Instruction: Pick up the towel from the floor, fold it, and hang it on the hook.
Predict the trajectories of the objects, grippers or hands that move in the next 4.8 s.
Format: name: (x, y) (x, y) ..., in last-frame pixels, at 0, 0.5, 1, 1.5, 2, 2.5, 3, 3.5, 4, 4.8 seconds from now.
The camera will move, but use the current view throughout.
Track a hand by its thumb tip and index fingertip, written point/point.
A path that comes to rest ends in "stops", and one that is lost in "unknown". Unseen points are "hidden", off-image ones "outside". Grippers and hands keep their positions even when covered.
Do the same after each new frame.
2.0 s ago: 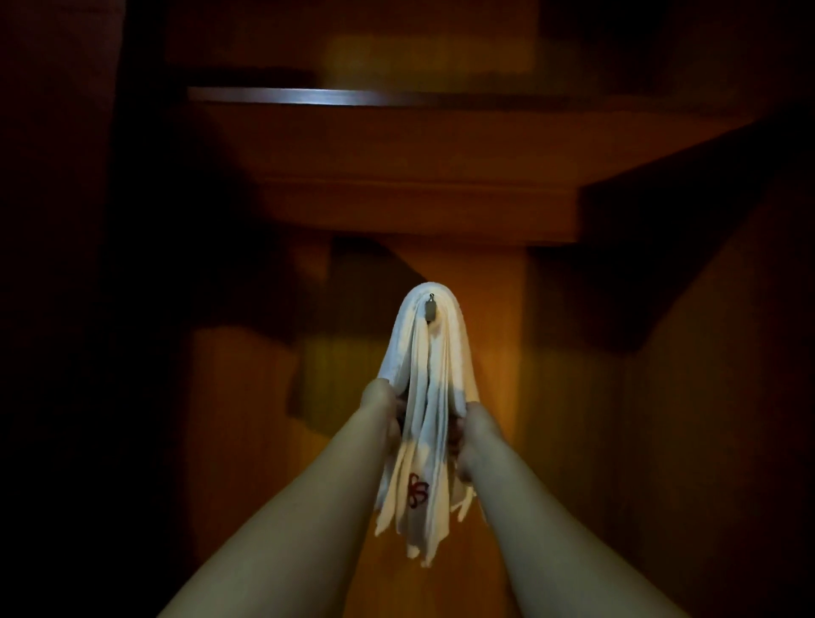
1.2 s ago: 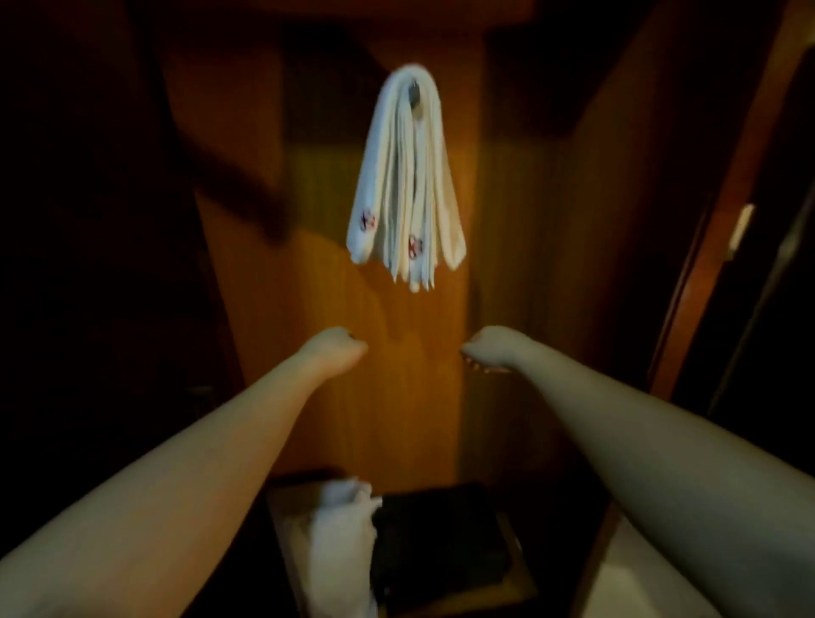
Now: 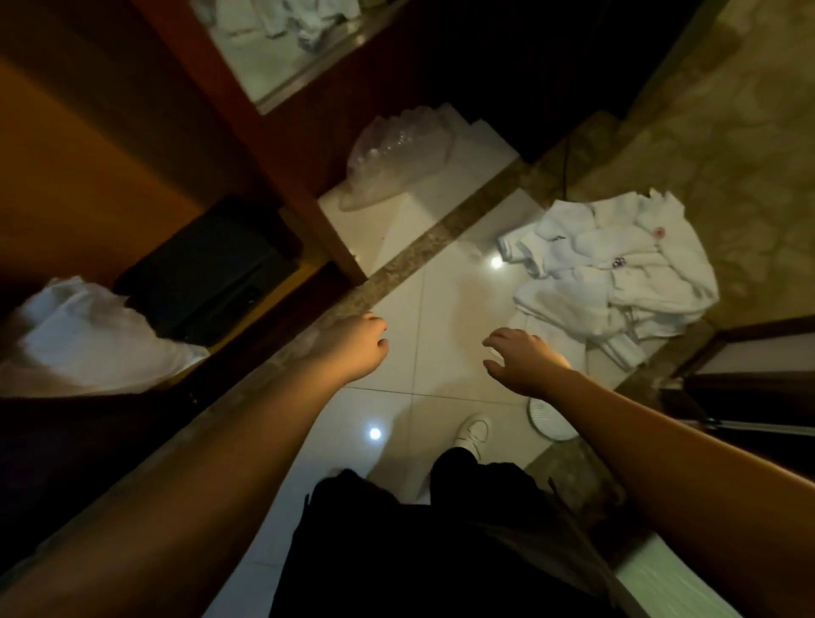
white towel with red flower logo: (567, 303) (567, 303) (567, 303) (576, 305) (580, 295) (590, 281) (661, 230) (688, 180) (542, 111) outside
left hand: (379, 333)/(377, 328) (495, 272)/(488, 277) (527, 262)/(522, 266) (530, 297)/(519, 295) (549, 292)/(550, 292) (581, 260)/(580, 254) (664, 220)/(653, 201) (677, 106)/(652, 123) outside unknown
right hand: (484, 361)/(484, 341) (585, 345)/(583, 341) (573, 317)/(575, 319) (546, 314)/(555, 302) (539, 295)/(548, 290) (610, 264)/(605, 268) (682, 190)/(684, 198) (747, 105)/(737, 119) outside unknown

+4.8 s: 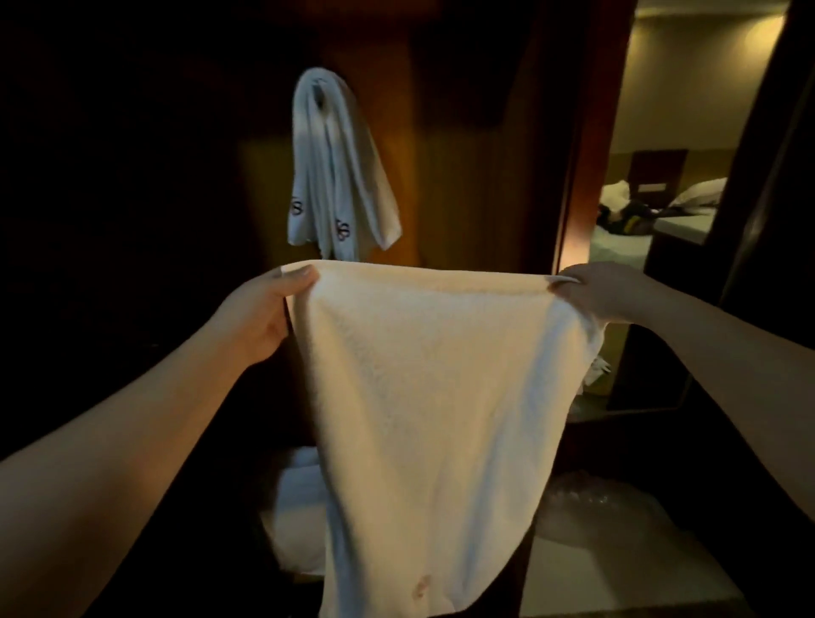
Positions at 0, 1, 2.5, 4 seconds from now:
white towel with red flower logo: (439, 427) (198, 431) (221, 435) (245, 571)
left hand: (318, 272)/(326, 272) (147, 235)/(191, 241) (133, 259)/(168, 256) (240, 486)/(251, 472)
right hand: (549, 279)/(550, 280) (217, 282)/(183, 270) (317, 278)/(319, 260) (266, 478)/(257, 492)

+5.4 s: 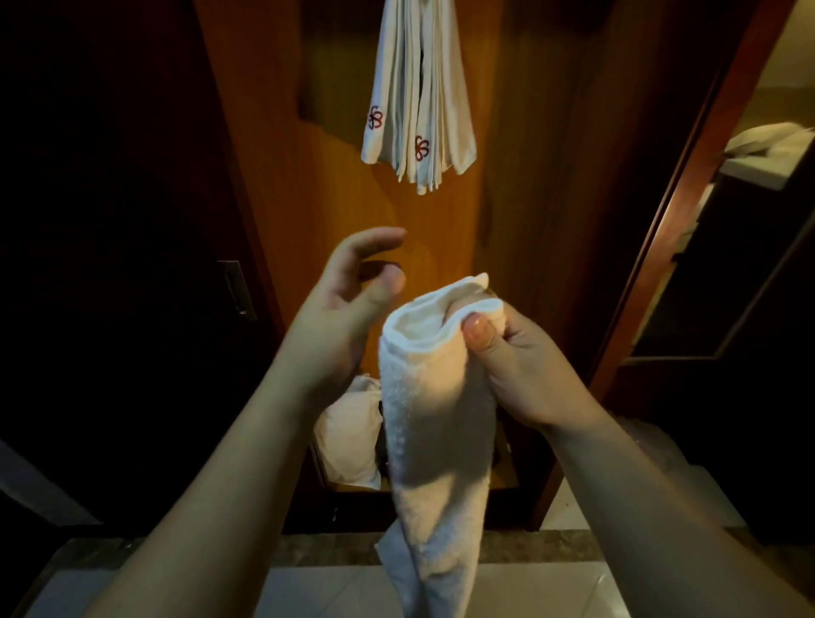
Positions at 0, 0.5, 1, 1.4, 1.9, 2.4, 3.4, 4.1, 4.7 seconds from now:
white towel with red flower logo: (439, 459) (476, 438) (460, 460) (456, 432) (433, 394) (434, 374) (425, 359) (448, 312) (466, 281)
left hand: (417, 273)/(414, 237) (442, 318)/(410, 325) (441, 341)/(416, 343) (456, 341)/(464, 334) (414, 238)/(405, 239) (427, 219)/(422, 217) (436, 195)/(435, 199) (440, 343)/(425, 309) (327, 360)/(326, 361)
right hand: (464, 309)/(429, 315) (468, 288)/(449, 284) (479, 310)/(478, 264) (521, 218)/(486, 222) (500, 358)/(452, 356) (448, 384)/(457, 365) (423, 363)/(423, 355) (473, 212)/(466, 249) (600, 145)/(593, 160)

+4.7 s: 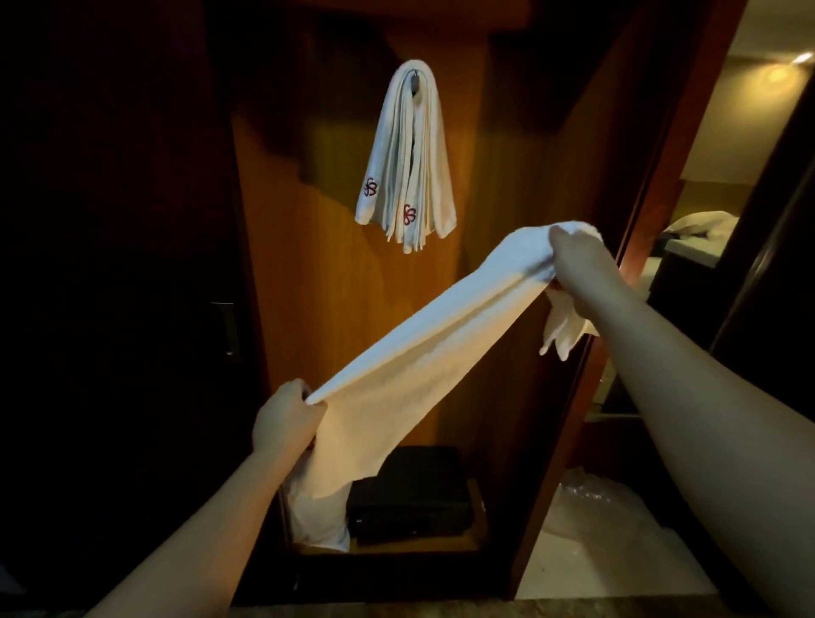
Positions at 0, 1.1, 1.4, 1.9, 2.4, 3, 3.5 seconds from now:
white towel with red flower logo: (446, 331) (424, 304) (447, 347) (471, 361) (451, 342) (453, 359) (450, 309)
left hand: (314, 400)/(313, 401) (234, 371)/(231, 347) (262, 389)/(262, 395) (319, 446)/(335, 413) (251, 402)/(262, 385) (271, 424)/(271, 441) (364, 426)/(358, 427)
right hand: (555, 227)/(550, 237) (577, 274)/(576, 274) (576, 277)/(577, 279) (576, 278)/(578, 284) (577, 296)/(577, 300) (567, 307)/(559, 299) (503, 246)/(497, 242)

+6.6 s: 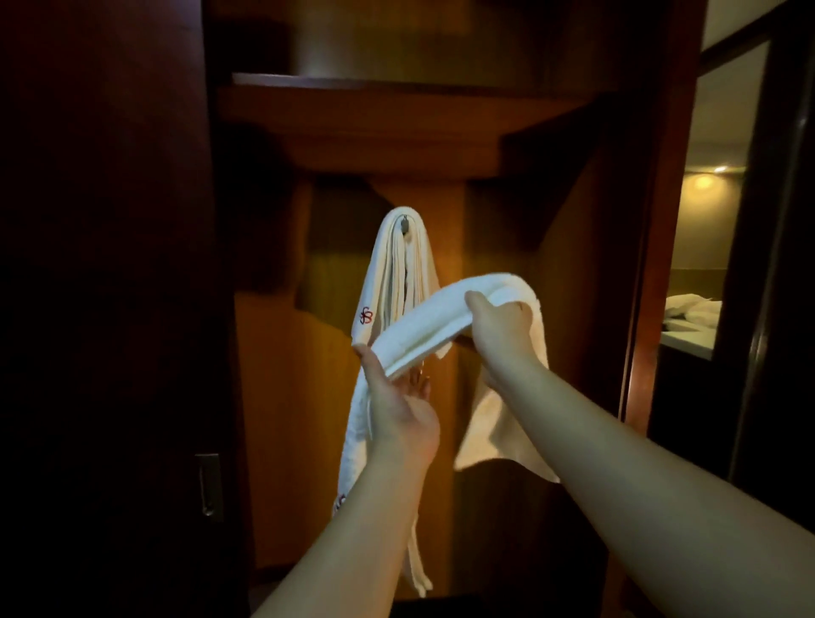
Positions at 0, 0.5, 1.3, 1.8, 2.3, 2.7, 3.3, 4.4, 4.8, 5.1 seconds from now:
white towel with red flower logo: (427, 321) (418, 257) (405, 195) (400, 197) (394, 204) (398, 203) (400, 202) (345, 332) hidden hidden
left hand: (363, 336)/(399, 339) (364, 256)/(377, 272) (354, 179)/(375, 193) (357, 182)/(374, 198) (348, 196)/(362, 211) (355, 218)/(384, 231) (342, 289)/(359, 306) (415, 607)/(412, 586) outside outside
right hand: (470, 294)/(475, 301) (479, 242)/(470, 259) (457, 184)/(457, 199) (447, 185)/(445, 196) (430, 202)/(423, 215) (441, 217)/(428, 234) (439, 286)/(436, 306) outside/(493, 604) outside outside

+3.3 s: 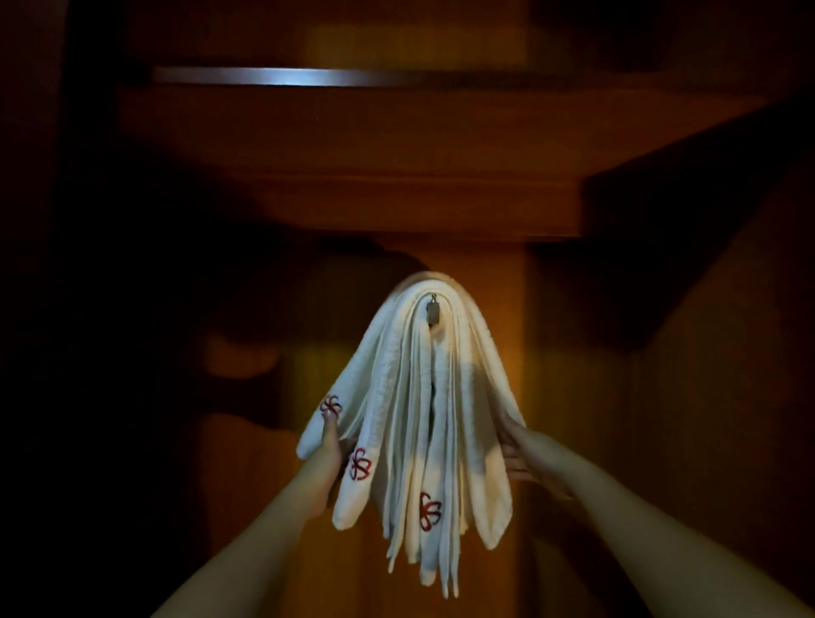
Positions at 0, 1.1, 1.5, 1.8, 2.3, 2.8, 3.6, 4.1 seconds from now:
white towel with red flower logo: (430, 275) (298, 544) hidden hidden hidden hidden hidden hidden

